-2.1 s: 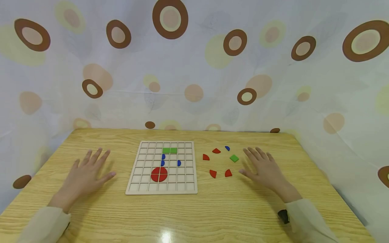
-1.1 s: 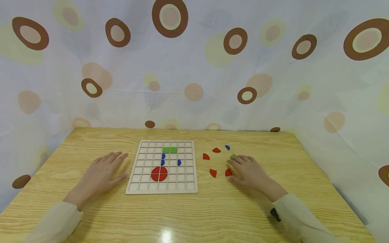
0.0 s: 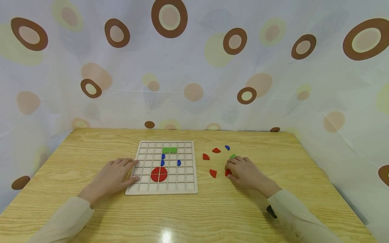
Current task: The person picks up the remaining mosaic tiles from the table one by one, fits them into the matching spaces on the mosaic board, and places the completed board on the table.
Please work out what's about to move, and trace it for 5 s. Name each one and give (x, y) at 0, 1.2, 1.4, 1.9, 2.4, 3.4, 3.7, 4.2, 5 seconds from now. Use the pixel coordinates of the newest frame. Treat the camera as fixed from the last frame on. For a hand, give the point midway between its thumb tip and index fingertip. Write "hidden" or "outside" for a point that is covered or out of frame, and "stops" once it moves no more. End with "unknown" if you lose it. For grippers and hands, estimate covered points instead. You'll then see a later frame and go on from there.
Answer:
red quarter-circle tile: (228, 173) (229, 171) (228, 171) (228, 171) (221, 167) (196, 168) (189, 168) (179, 169) (173, 170)
right hand: (230, 172) (231, 171) (232, 171) (232, 170) (225, 166) (200, 166) (194, 167) (184, 167) (177, 169)

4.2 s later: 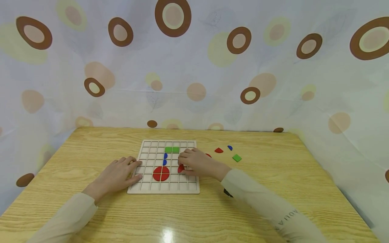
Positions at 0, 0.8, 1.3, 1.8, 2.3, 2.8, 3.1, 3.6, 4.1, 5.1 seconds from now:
right hand: (186, 167) (180, 169) (180, 168) (180, 168) (180, 168) (180, 169) (180, 169) (186, 164) (199, 164) (220, 169)

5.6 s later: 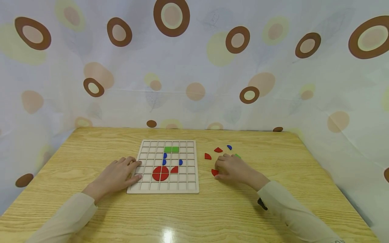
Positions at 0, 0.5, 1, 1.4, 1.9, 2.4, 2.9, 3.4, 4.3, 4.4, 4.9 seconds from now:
red quarter-circle tile: (215, 172) (215, 172) (214, 172) (214, 171) (210, 167) (201, 169) (190, 172) (180, 176) (175, 176) stops
right hand: (220, 172) (220, 172) (219, 171) (219, 171) (215, 167) (207, 169) (196, 172) (187, 174) (181, 176) stops

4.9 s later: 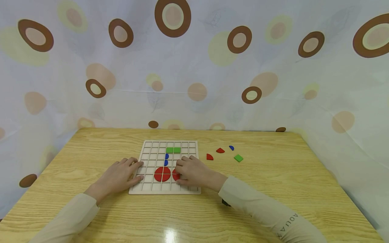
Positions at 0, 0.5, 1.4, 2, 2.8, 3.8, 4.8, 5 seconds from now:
right hand: (182, 176) (182, 176) (178, 176) (179, 176) (192, 167) (212, 156) stops

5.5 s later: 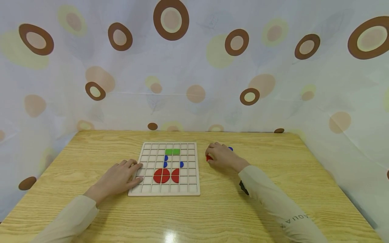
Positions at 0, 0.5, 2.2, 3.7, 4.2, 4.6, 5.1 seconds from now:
red quarter-circle tile: (209, 158) (209, 159) (192, 167) (184, 171) stops
right hand: (211, 158) (211, 158) (193, 165) (186, 169) (186, 169) (189, 169) (189, 170)

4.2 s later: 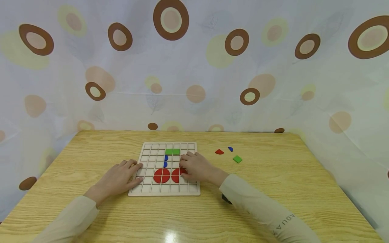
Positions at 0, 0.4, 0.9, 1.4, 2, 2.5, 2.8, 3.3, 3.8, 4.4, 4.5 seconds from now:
right hand: (186, 169) (189, 170) (190, 170) (190, 169) (201, 163) (214, 156) (219, 153) (222, 151) stops

